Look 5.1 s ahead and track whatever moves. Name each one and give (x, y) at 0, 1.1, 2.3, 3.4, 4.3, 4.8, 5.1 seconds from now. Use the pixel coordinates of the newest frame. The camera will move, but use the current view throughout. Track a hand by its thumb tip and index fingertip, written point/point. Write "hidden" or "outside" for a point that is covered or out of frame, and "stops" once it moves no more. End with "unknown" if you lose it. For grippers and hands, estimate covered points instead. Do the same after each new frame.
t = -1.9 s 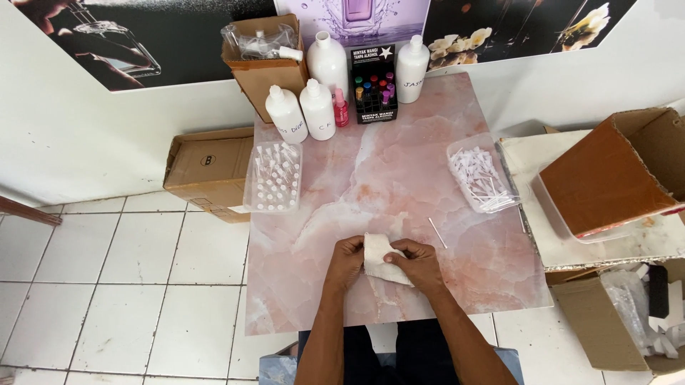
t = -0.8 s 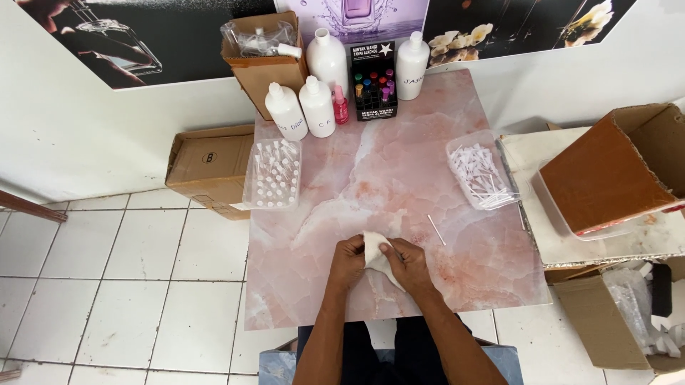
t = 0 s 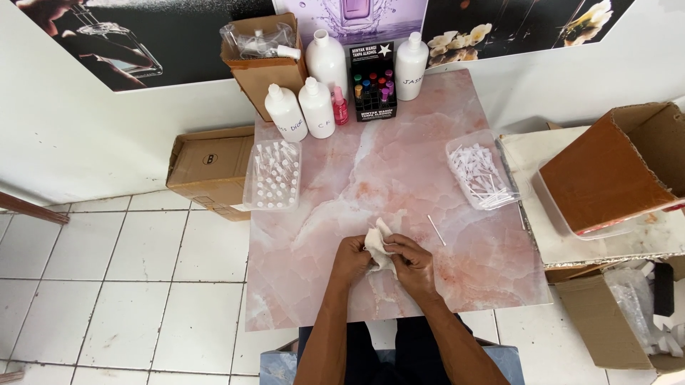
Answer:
left hand: (383, 252)/(384, 247) (382, 251)/(381, 240) stops

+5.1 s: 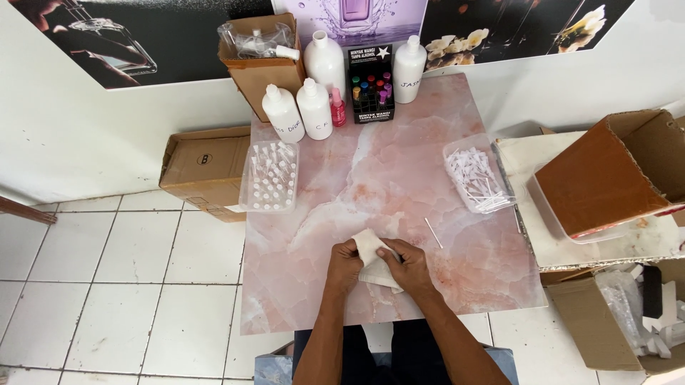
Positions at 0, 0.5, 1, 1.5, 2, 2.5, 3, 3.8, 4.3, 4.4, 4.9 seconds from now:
white cloth: (372, 258) (375, 252) (371, 258) (373, 252) (373, 253) (385, 264) (386, 265) (378, 253) (375, 254) (373, 255) (373, 247)

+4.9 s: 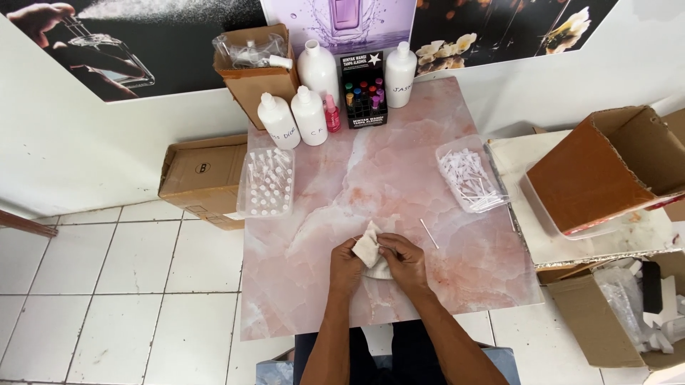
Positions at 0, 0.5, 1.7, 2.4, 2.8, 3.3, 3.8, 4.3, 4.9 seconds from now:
left hand: (379, 248)/(373, 237) (362, 238)/(358, 234) (374, 249)/(370, 238) (369, 241)/(375, 248) (376, 236)/(381, 251) (374, 252)/(370, 240) (372, 245)/(371, 244) (378, 252)/(376, 240) (369, 242)/(374, 246)

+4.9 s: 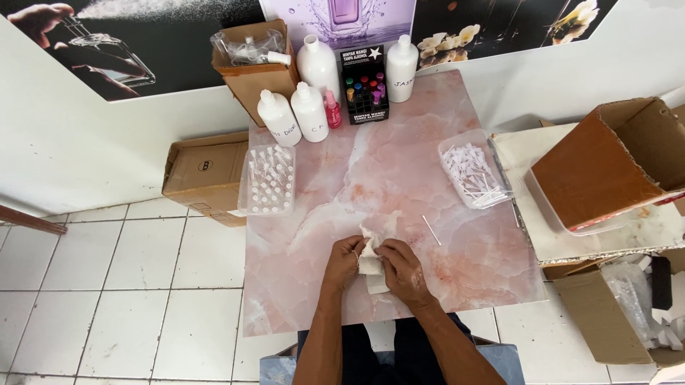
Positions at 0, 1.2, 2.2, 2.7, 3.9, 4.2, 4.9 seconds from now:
white cloth: (370, 260) (368, 255) (372, 252) (375, 259) (374, 248) (376, 245) (366, 241)
left hand: (370, 238)/(375, 242) (379, 251)/(377, 243) (374, 246)/(371, 235) (378, 248)/(377, 243) (374, 241)/(381, 244) (377, 239)/(382, 247) (368, 235)/(374, 241)
right hand: (383, 252)/(376, 248) (382, 253)/(377, 248) (386, 250)/(382, 242) (378, 254)/(378, 241) (380, 250)/(377, 235) stops

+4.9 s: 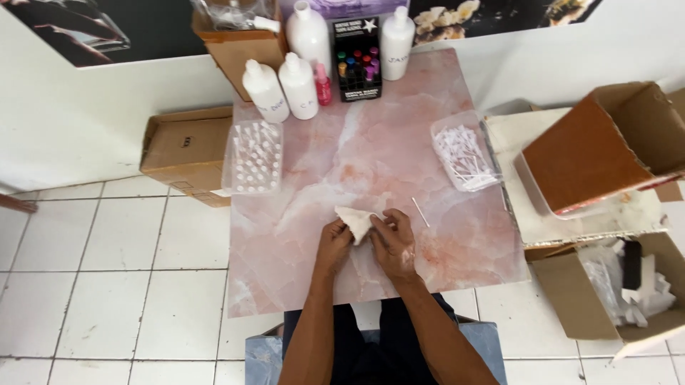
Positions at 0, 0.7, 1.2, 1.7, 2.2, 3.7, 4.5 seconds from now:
white cloth: (356, 222) (351, 229) (360, 235) (363, 241) (367, 247) (359, 234) (362, 239)
left hand: (359, 217)/(364, 223) (357, 230)/(358, 227) (366, 229)/(364, 226) (365, 228)/(362, 221) (361, 231)/(361, 222) (356, 229)/(353, 221) (355, 223)/(356, 211)
right hand: (371, 229)/(372, 216) (361, 227)/(359, 214) (363, 226)/(361, 217) (371, 226)/(369, 213) (369, 229)/(368, 222) (359, 221)/(358, 219) (367, 227)/(358, 214)

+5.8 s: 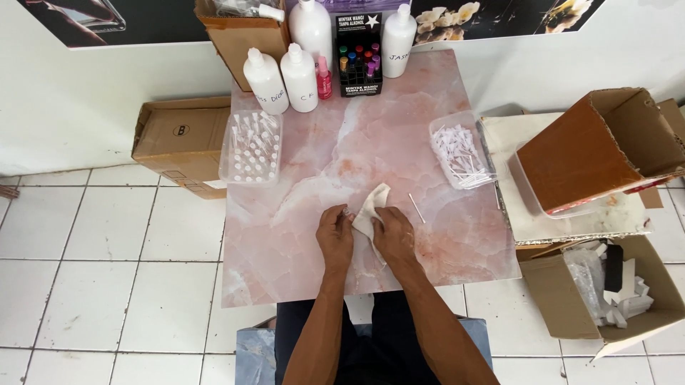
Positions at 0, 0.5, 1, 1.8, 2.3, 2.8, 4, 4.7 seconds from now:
white cloth: (369, 214) (362, 224) (353, 212) (357, 207) stops
small clear glass bottle: (345, 217) (336, 217) (342, 222) (353, 200) (355, 200) (357, 200) stops
white cotton swab: (417, 207) (417, 207) (417, 207) (417, 207) (417, 207) (417, 207) (372, 202) (370, 200)
left hand: (350, 215)/(346, 206) (338, 216)/(336, 207) (347, 221)/(343, 214) (362, 200)/(355, 192) (362, 206)/(350, 185) (363, 210)/(349, 184) (363, 203)/(361, 192) (363, 206)/(364, 195)
right hand: (373, 220)/(375, 211) (367, 213)/(365, 210) (368, 229)/(358, 225) (367, 221)/(360, 211) (366, 227)/(361, 213) (371, 229)/(364, 218) (385, 203)/(385, 207) (376, 198)/(379, 203)

